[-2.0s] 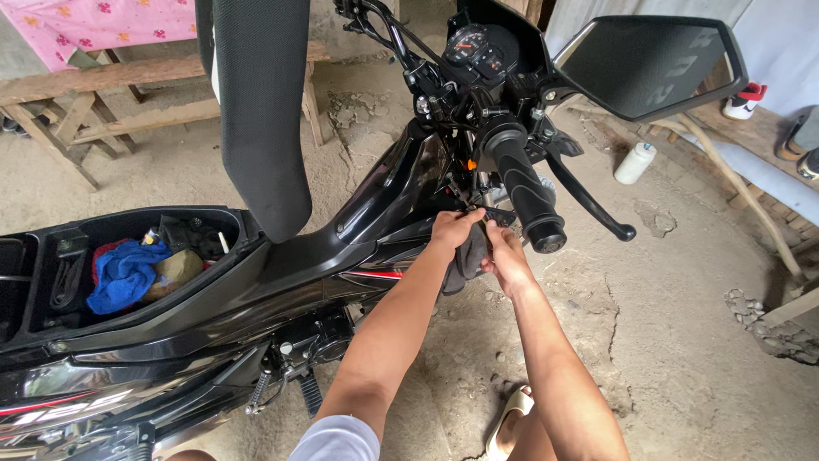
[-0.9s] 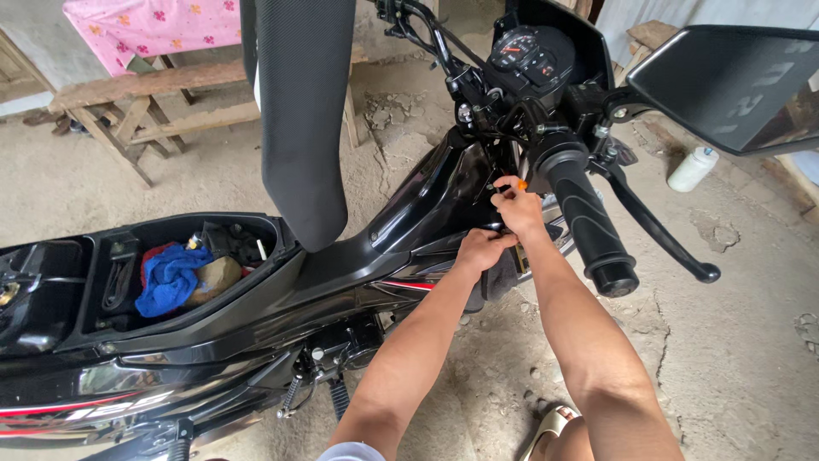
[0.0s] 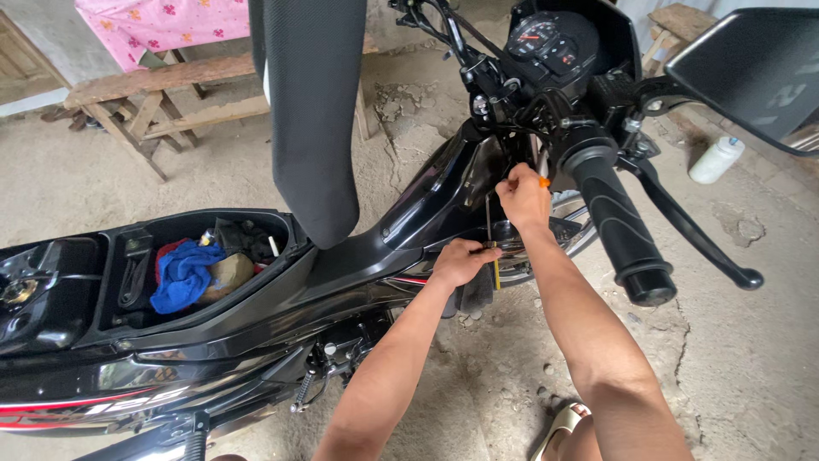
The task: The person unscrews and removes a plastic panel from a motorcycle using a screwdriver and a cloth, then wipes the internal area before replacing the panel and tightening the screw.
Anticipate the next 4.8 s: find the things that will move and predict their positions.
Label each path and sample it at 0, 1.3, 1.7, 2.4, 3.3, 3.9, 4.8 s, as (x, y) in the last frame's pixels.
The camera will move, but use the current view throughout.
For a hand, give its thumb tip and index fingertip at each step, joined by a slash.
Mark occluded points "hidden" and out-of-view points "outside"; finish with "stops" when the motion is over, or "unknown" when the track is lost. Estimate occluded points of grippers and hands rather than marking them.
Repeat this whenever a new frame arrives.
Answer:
yellow and black screwdriver: (493, 246) (420, 320) (340, 341) (224, 411) outside outside outside
purple and grey cloth: (472, 292) (414, 362) (360, 390) outside outside outside outside
left hand: (502, 253)/(488, 257) (425, 320)/(427, 312) (356, 345)/(346, 318) (227, 428)/(226, 403) outside unknown
right hand: (504, 184)/(512, 180) (430, 291)/(425, 281) (351, 340)/(343, 330) (226, 416)/(219, 418) outside outside outside

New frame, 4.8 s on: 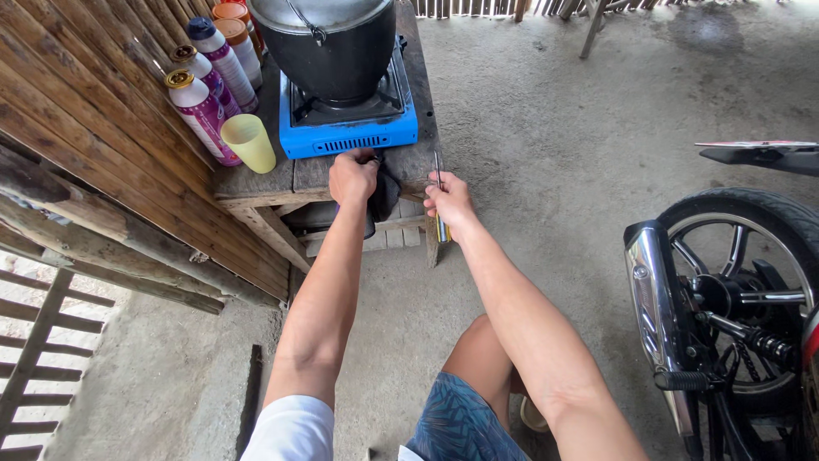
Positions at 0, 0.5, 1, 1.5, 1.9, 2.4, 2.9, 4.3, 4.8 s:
yellow and black screwdriver: (439, 199) (483, 214) (748, 356) outside outside outside outside outside outside
purple and grey cloth: (383, 195) (428, 223) (692, 358) outside outside outside outside outside outside
left hand: (376, 161)/(373, 153) (418, 183)/(413, 185) (724, 336)/(722, 329) outside outside outside outside outside outside
right hand: (432, 189)/(431, 176) (475, 213)/(481, 196) (736, 364)/(740, 351) outside outside outside outside outside outside

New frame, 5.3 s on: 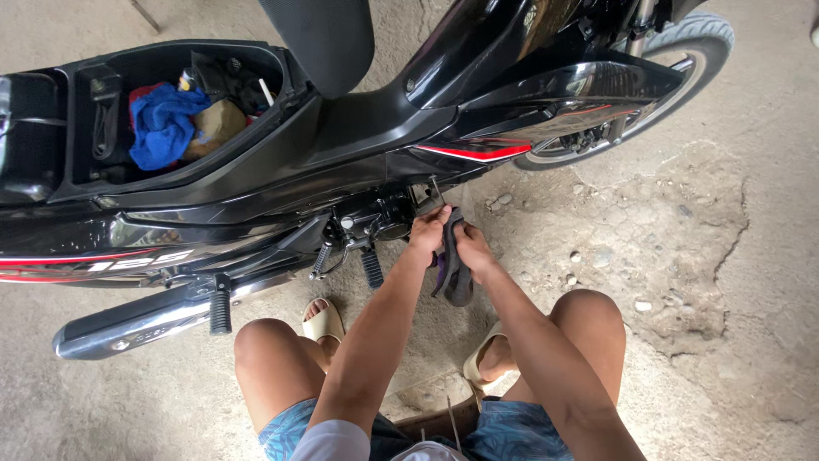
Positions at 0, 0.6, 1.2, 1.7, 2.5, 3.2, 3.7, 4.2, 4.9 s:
purple and grey cloth: (453, 262) (454, 253) (451, 253) (478, 250) (473, 240) (497, 250) (473, 293) (441, 279) (447, 288)
left hand: (448, 207)/(450, 208) (437, 212)/(445, 207) (441, 200)/(443, 199) (440, 204)/(440, 214) (451, 207)/(447, 212) (449, 209)/(447, 210) (447, 199)/(446, 199) (456, 218)/(452, 215) (456, 223)/(450, 215)
right hand: (459, 223)/(452, 228) (448, 206)/(442, 217) (455, 221)/(443, 231) (443, 222)/(458, 229) (451, 226)/(449, 227) (438, 243)/(461, 227) (468, 289)/(469, 275) (451, 238)/(446, 243) (450, 243)/(455, 245)

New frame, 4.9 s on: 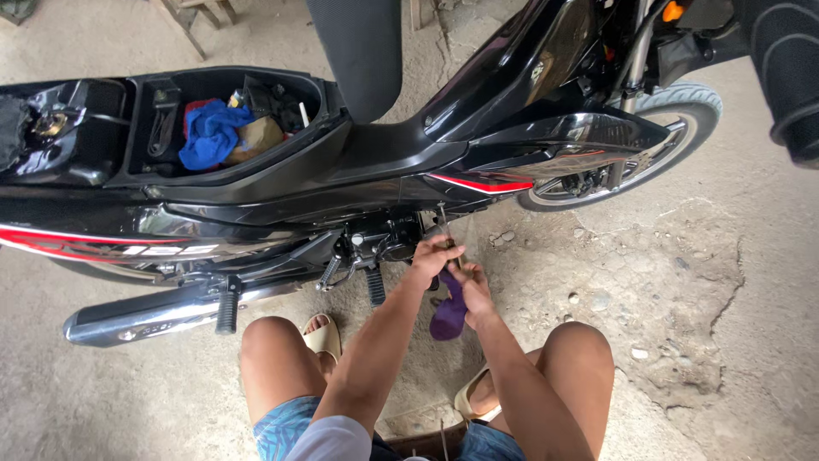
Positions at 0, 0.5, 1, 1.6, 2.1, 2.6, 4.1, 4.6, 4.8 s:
left hand: (461, 250)/(456, 242) (458, 249)/(457, 236) (457, 248)/(452, 240) (464, 248)/(456, 241) (459, 249)/(453, 241) (444, 208)/(447, 210) (443, 208)/(449, 209) (436, 209)/(442, 209) (442, 206)/(448, 204)

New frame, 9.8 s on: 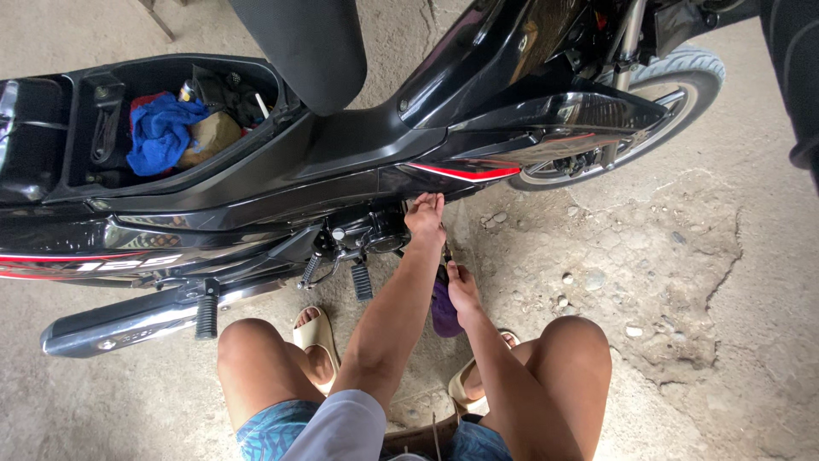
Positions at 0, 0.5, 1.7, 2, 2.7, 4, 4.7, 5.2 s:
yellow and black screwdriver: (448, 252) (410, 267) outside outside outside (353, 261) (364, 244) (339, 244)
purple and grey cloth: (444, 306) (416, 308) outside outside outside (365, 314) (371, 319) (356, 377)
left hand: (427, 197)/(427, 194) (384, 229)/(391, 216) outside outside outside (316, 275)/(314, 267) (367, 319)/(359, 310) (332, 319)/(354, 316)
right hand: (452, 261)/(447, 266) (416, 272)/(412, 282) outside outside outside (364, 275)/(364, 285) (375, 258)/(368, 268) (352, 253)/(349, 268)

